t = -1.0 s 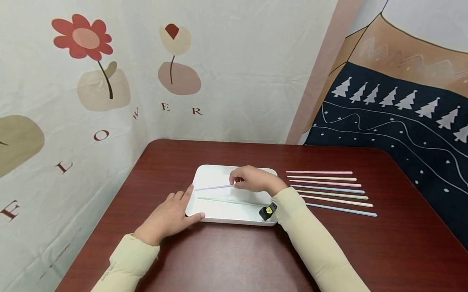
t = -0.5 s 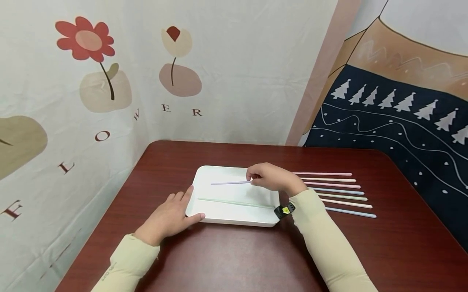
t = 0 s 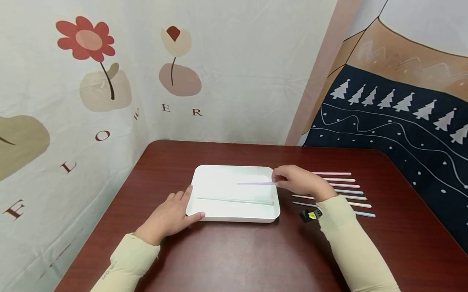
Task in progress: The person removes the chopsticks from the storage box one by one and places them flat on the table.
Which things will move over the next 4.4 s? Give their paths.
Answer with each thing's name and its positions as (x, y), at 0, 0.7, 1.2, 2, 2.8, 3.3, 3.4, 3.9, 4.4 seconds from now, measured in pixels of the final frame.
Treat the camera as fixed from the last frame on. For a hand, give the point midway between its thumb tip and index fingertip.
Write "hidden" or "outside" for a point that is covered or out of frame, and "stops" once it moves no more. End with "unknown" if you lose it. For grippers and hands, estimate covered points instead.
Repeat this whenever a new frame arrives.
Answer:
purple chopstick: (276, 183) (322, 201) (336, 214) stops
right hand: (269, 184) (314, 203) (328, 215) (327, 214) (271, 187) (239, 186) (235, 187) (225, 197) (227, 197)

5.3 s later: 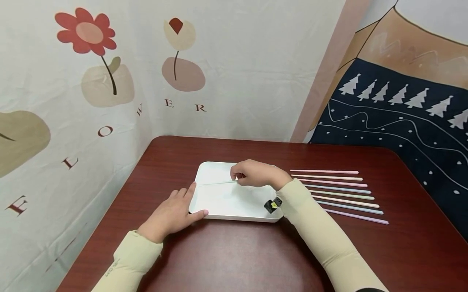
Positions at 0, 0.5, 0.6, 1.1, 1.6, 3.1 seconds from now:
pale green chopstick: (238, 181) (261, 180) (274, 180) (321, 189) (342, 210) (344, 217)
right hand: (232, 181) (256, 180) (264, 181) (310, 190) (331, 210) (332, 218)

